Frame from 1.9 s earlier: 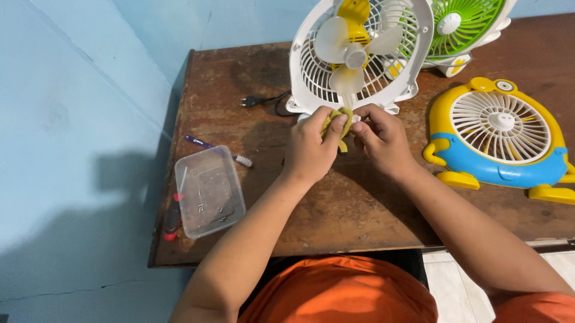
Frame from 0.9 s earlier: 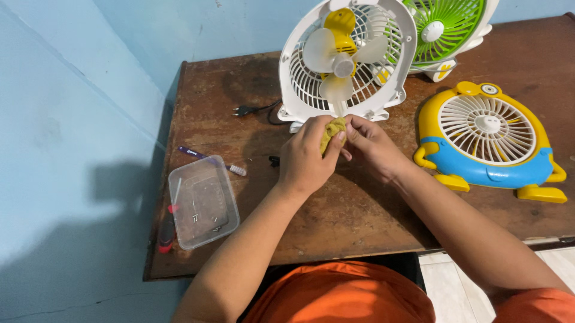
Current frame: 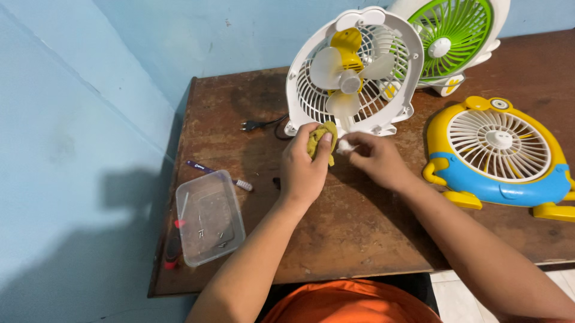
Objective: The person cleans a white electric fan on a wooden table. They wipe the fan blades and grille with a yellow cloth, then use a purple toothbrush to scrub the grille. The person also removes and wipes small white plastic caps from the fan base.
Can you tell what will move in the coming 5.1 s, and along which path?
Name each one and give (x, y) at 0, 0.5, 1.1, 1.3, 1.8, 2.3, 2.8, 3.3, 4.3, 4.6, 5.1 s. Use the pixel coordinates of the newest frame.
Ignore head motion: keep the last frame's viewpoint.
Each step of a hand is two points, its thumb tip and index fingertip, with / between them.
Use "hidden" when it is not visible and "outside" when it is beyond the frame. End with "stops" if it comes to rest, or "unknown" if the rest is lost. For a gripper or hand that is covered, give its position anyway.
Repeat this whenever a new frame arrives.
yellow cloth: (323, 140) (336, 150) (397, 146) (434, 143) (471, 144) (456, 143) (376, 135) (348, 138) (342, 140) (352, 137) (334, 152)
small white plastic knob: (344, 145) (348, 149) (354, 154) (356, 155) (356, 155) (356, 155) hidden hidden hidden hidden hidden
round white grille cap: (500, 139) (500, 139) (500, 139) (500, 139) (498, 138) (506, 133) (393, 131) (357, 138) (354, 143) (356, 144) (352, 149)
left hand: (330, 136)/(323, 132) (341, 147)/(333, 142) (404, 146)/(395, 139) (446, 141)/(435, 138) (483, 144)/(469, 141) (470, 141)/(458, 140) (380, 136)/(369, 123) (351, 141)/(349, 127) (346, 140)/(344, 126) (349, 144)/(351, 128) (348, 149)/(345, 149)
right hand: (346, 156)/(343, 139) (349, 172)/(341, 146) (476, 149)/(482, 131) (500, 153)/(506, 133) (500, 148)/(515, 128) (498, 136)/(518, 119) (404, 136)/(395, 125) (365, 136)/(351, 143) (360, 148)/(348, 136) (363, 147)/(350, 138) (354, 157)/(349, 139)

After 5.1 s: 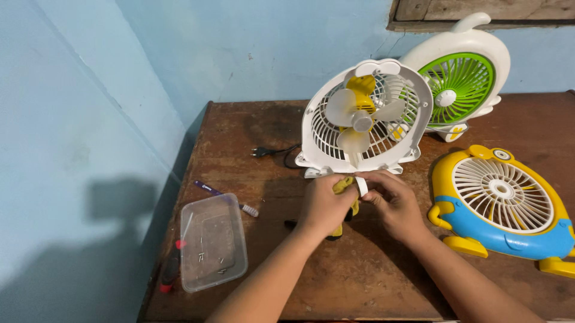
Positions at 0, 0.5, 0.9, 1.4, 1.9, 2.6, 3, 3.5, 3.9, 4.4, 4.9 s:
yellow cloth: (344, 188) (352, 186) (368, 183) (371, 187) (353, 184) (356, 189) (366, 193) (371, 193) (378, 187) stops
round white grille cap: (361, 187) (365, 179) (372, 182) (371, 186) (367, 188) (374, 183) (377, 187) (377, 186) stops
left hand: (358, 186)/(355, 186) (359, 185)/(357, 173) (368, 185)/(368, 172) (366, 190)/(373, 175) (361, 186)/(358, 171) (368, 189)/(365, 177) (372, 195)/(375, 182) (380, 199)/(379, 171) (379, 199)/(382, 169) (381, 198)/(383, 168) (381, 197)/(379, 177)
right hand: (363, 195)/(359, 176) (367, 189)/(364, 174) (377, 184)/(363, 179) (381, 175)/(373, 197) (362, 196)/(363, 181) (388, 181)/(368, 191) (391, 172)/(372, 194) stops

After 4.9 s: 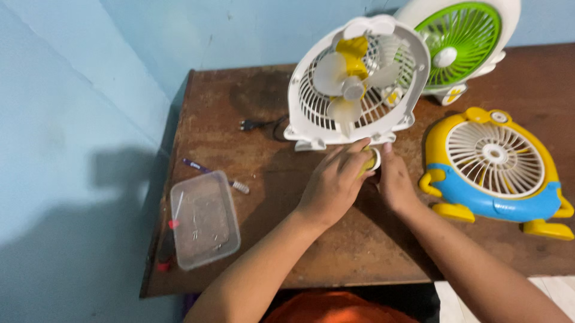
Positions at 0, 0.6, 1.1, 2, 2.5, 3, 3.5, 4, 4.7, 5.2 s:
yellow cloth: (368, 161) (361, 157) (343, 189) (330, 194) (351, 157) (368, 175) (332, 157) (364, 166) (372, 175) (368, 179)
round white grille cap: (374, 159) (371, 156) (366, 154) (361, 156) (361, 155) (374, 169) (374, 154) (377, 161) (387, 163) (380, 165)
left hand: (372, 172)/(369, 153) (355, 167)/(364, 149) (355, 161)/(353, 149) (344, 154)/(346, 154) (348, 165)/(350, 149) (361, 176)/(372, 166) (343, 153)/(334, 140) (366, 177)/(370, 157) (384, 192)/(384, 163) (381, 186)/(377, 163)
right hand: (387, 147)/(364, 164) (370, 163)/(360, 149) (361, 167)/(366, 144) (357, 168)/(361, 145) (365, 161)/(354, 147) (388, 150)/(358, 158) (396, 143)/(366, 155) (390, 147)/(365, 158) (387, 144)/(365, 157) (380, 146)/(362, 164)

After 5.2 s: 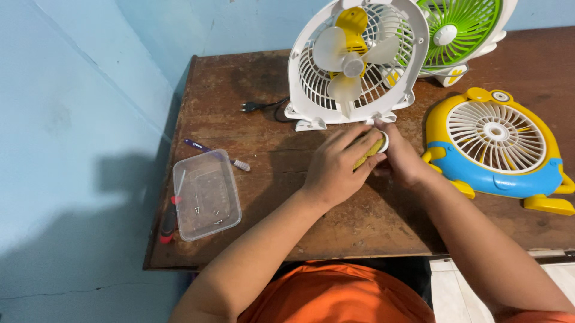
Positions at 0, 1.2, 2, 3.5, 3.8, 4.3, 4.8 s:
yellow cloth: (370, 151) (362, 145) (364, 145) (324, 165) (314, 181) (322, 181) (326, 159)
round white grille cap: (383, 142) (381, 130) (373, 143) (370, 119) (353, 141) (353, 136) (334, 129)
left hand: (383, 158)/(379, 135) (365, 151)/(375, 125) (358, 147)/(366, 134) (341, 124)/(333, 122) (340, 144)/(332, 129) (339, 138)/(333, 129) (321, 105)/(317, 111)
right hand: (383, 123)/(365, 141) (397, 113)/(367, 132) (381, 122)/(366, 144) (371, 123)/(369, 112) (356, 150)/(355, 130) (356, 143)/(356, 129) (336, 159)/(341, 139)

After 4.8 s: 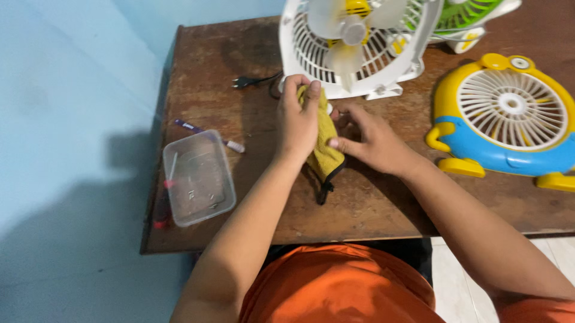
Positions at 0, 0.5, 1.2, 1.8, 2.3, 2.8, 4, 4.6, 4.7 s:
yellow cloth: (323, 144) (305, 110) (222, 74) (237, 107) (240, 95) (249, 93) stops
purple toothbrush: (208, 135) (208, 135) (208, 135) (208, 135) (208, 135) (212, 138) (431, 121) (482, 108) (476, 108)
round white fan grille: (512, 108) (512, 108) (512, 108) (512, 108) (512, 108) (512, 108) (512, 108) (512, 108) (517, 123)
left hand: (318, 85)/(314, 90) (311, 126)/(296, 82) (232, 82)/(218, 43) (228, 103)/(218, 103) (232, 95)/(221, 93) (192, 138)/(198, 129) (406, 147)/(400, 140) (462, 132)/(460, 134) (458, 134)/(456, 136)
right hand: (335, 142)/(340, 121) (347, 110)/(338, 117) (241, 65)/(240, 80) (244, 109)/(239, 107) (246, 114)/(251, 88) (249, 115)/(250, 83) (451, 148)/(450, 145) (574, 134)/outside (570, 138)/outside

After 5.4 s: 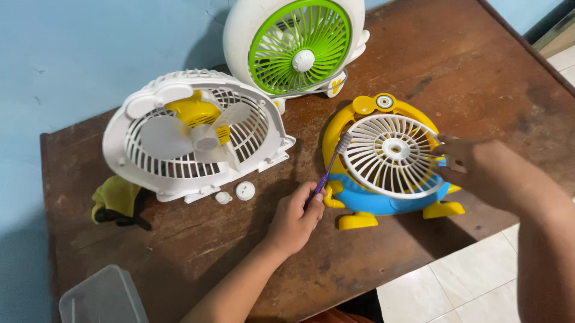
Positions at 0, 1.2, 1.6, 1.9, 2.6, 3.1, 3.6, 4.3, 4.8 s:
purple toothbrush: (331, 165) (190, 213) (189, 222) (181, 221) (170, 221) (155, 221) (188, 213) (183, 235) (177, 235)
round white fan grille: (394, 154) (254, 239) (250, 253) (243, 250) (238, 246) (229, 234) (246, 231) (264, 226) (238, 232)
left hand: (322, 196)/(322, 197) (198, 251)/(211, 238) (194, 259)/(209, 245) (189, 257)/(204, 244) (181, 257)/(195, 244) (171, 250)/(186, 235) (182, 246)/(197, 229) (177, 257)/(171, 244) (180, 260)/(183, 262)
right hand: (439, 170)/(440, 154) outside (256, 307)/(256, 302) outside/(267, 322) outside (314, 215)/(312, 194) (276, 210)/(274, 182) (293, 203)/(299, 180) (289, 225)/(283, 190)

